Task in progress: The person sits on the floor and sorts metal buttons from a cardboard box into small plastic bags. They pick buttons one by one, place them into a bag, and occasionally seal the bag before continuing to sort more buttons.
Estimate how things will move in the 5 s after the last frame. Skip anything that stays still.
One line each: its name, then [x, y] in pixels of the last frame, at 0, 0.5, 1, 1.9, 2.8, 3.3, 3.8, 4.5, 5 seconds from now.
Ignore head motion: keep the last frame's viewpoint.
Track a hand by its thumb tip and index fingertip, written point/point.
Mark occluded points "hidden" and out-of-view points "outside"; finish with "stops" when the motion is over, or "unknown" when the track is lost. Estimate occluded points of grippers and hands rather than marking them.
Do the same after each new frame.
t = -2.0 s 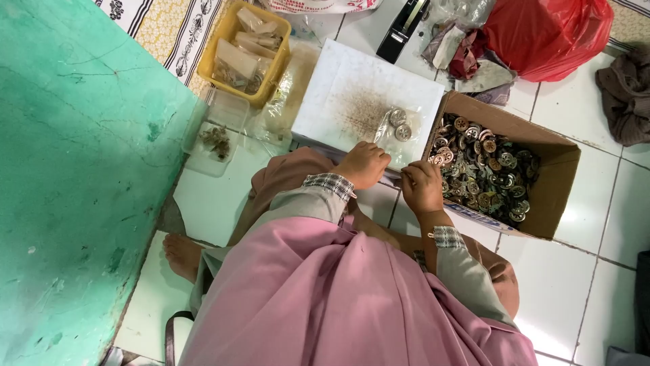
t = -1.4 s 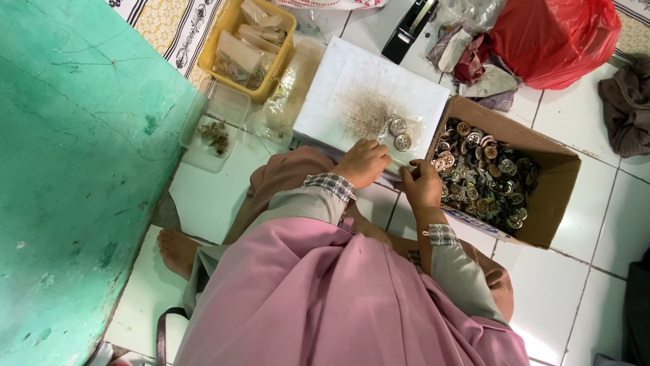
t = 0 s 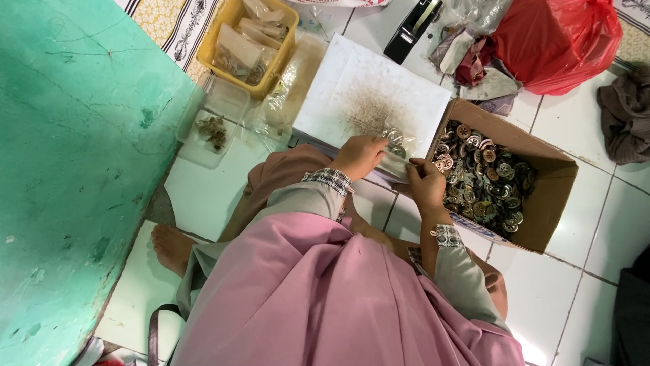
strip of clear tape: hidden hidden hidden hidden [408, 49] [408, 63] [426, 81] [414, 160] [407, 153]
left hand: [381, 152]/[385, 145] [381, 185]/[396, 156] [381, 191]/[395, 162] [386, 176]/[401, 157] [387, 173]/[400, 156] [387, 177]/[401, 159] [377, 173]/[402, 157] [381, 183]/[400, 153] [381, 173]/[397, 150]
right hand: [408, 167]/[411, 161] [410, 161]/[411, 155] [407, 148]/[408, 142] [416, 41]/[419, 45] [409, 52]/[425, 49] [401, 66]/[418, 59] [422, 83]/[433, 74] [414, 164]/[424, 158] [407, 157]/[418, 150]

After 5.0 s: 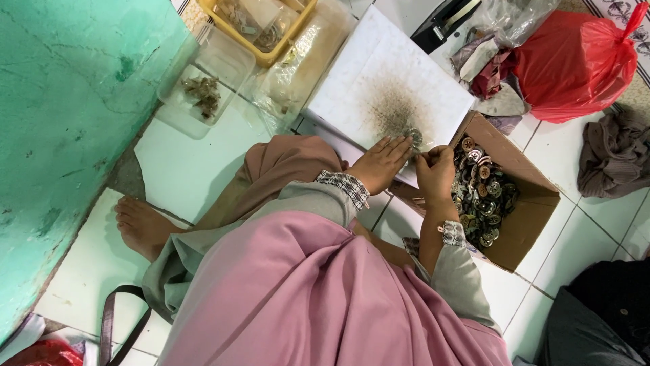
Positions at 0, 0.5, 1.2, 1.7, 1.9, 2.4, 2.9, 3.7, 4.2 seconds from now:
small clear plastic bag of metal buttons: [412, 139] [412, 137] [413, 138] [417, 138] [417, 137] [416, 138] [416, 138] [418, 146] [415, 154]
left hand: [389, 170]/[411, 149] [391, 166]/[411, 150] [396, 167]/[412, 158] [393, 166]/[413, 160] [396, 167]/[412, 159] [400, 166]/[415, 155] [399, 167]/[410, 158] [403, 170]/[407, 161] [416, 169]/[419, 172]
right hand: [418, 158]/[431, 153] [420, 154]/[432, 153] [419, 155]/[422, 149] [418, 160]/[422, 148] [417, 162]/[422, 148] [407, 170]/[418, 154] [404, 168]/[421, 146] [416, 172]/[419, 166] [427, 176]/[429, 176]

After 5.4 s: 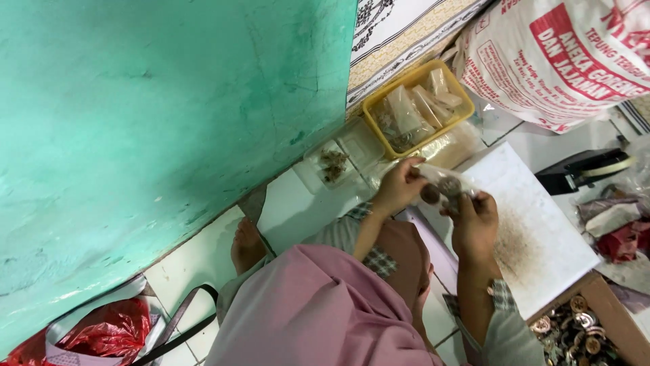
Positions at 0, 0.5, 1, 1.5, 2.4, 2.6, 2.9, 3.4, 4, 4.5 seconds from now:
small clear plastic bag of metal buttons: [442, 188] [408, 126] [402, 122] stops
dark red cloth rag: [622, 240] [622, 240] [622, 240] [622, 240] [622, 240] [622, 240] [631, 235] [647, 347] [496, 365] outside
left hand: [428, 182]/[425, 160] [391, 115]/[394, 102] [414, 171]/[416, 162] [421, 308]/[425, 289] [583, 320]/[589, 313] [610, 275]/[615, 266] [611, 235]/[608, 228] [618, 347]/[642, 344] outside outside
right hand: [463, 196]/[473, 196] [432, 143]/[445, 128] [400, 249]/[399, 243] [415, 314]/[419, 301] [570, 338]/[579, 328] [573, 338]/[587, 332] [590, 345]/[599, 339] outside outside outside

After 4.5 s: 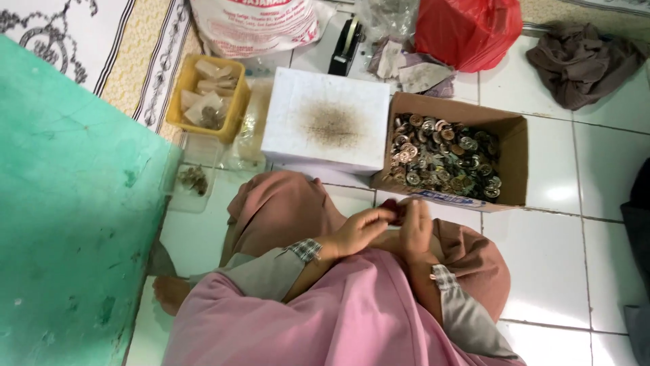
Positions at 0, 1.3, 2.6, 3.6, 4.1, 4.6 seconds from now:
dark red cloth rag: [394, 210] [380, 216] [367, 213] [373, 216] [378, 214] [420, 80]
left hand: [388, 221]/[395, 213] [375, 208]/[368, 223] [367, 206]/[368, 209] [371, 209]/[373, 208] [367, 204]/[368, 203] [427, 65]/[416, 63]
right hand: [414, 200]/[401, 208] [383, 212]/[382, 208] [366, 210]/[370, 197] [374, 211]/[373, 203] [376, 214]/[384, 195] [425, 87]/[448, 64]

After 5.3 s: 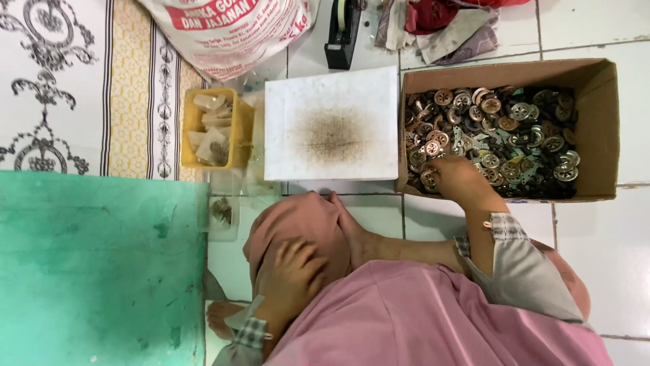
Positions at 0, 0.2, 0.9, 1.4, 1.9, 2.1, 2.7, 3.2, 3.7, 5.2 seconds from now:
flat pointed silver metal piece: hidden hidden hidden hidden hidden hidden hidden hidden [470, 151] [338, 143]
left hand: [322, 273]/[326, 259] [359, 258]/[364, 244] [414, 204]/[421, 193] [417, 200]/[421, 191] [418, 203]/[423, 191] [417, 204]/[422, 191] [416, 204]/[422, 191] [463, 164]/[465, 158] [468, 147]/[469, 143] [390, 171]/[392, 159]
right hand: [435, 173]/[432, 169] [427, 178]/[426, 168] [452, 188]/[455, 189] [479, 151]/[482, 148] [481, 153]/[481, 148] [474, 153]/[480, 148] [477, 157]/[485, 155] [482, 157]/[487, 157] [488, 154]/[481, 145] [412, 156]/[411, 147]

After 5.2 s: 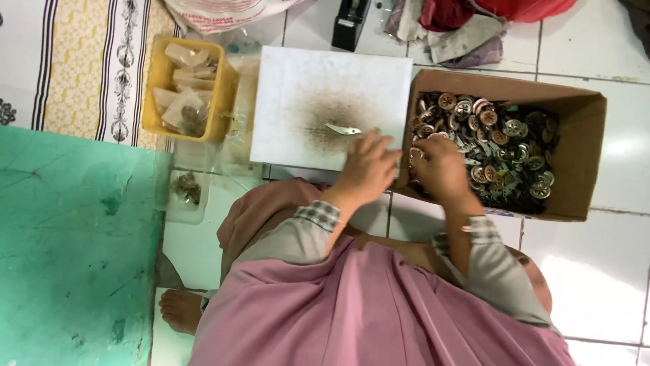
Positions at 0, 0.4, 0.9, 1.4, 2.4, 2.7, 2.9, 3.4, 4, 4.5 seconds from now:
flat pointed silver metal piece: hidden hidden hidden [419, 183] [334, 115] [340, 120] stops
left hand: [395, 167]/[400, 154] [459, 172]/[458, 169] [445, 169]/[445, 171] [409, 188]/[414, 176] [336, 144]/[335, 122] [345, 148]/[344, 121] [380, 162]/[383, 135] [432, 161]/[436, 161] [439, 168]/[442, 166] [371, 222]/[375, 201]
right hand: [413, 153]/[414, 144] [469, 162]/[470, 157] [461, 168]/[463, 168] [427, 186]/[428, 181] [352, 120]/[354, 115] [353, 122]/[351, 118] [393, 132]/[390, 129] [464, 155]/[463, 147] [471, 159]/[472, 155] [409, 177]/[417, 170]

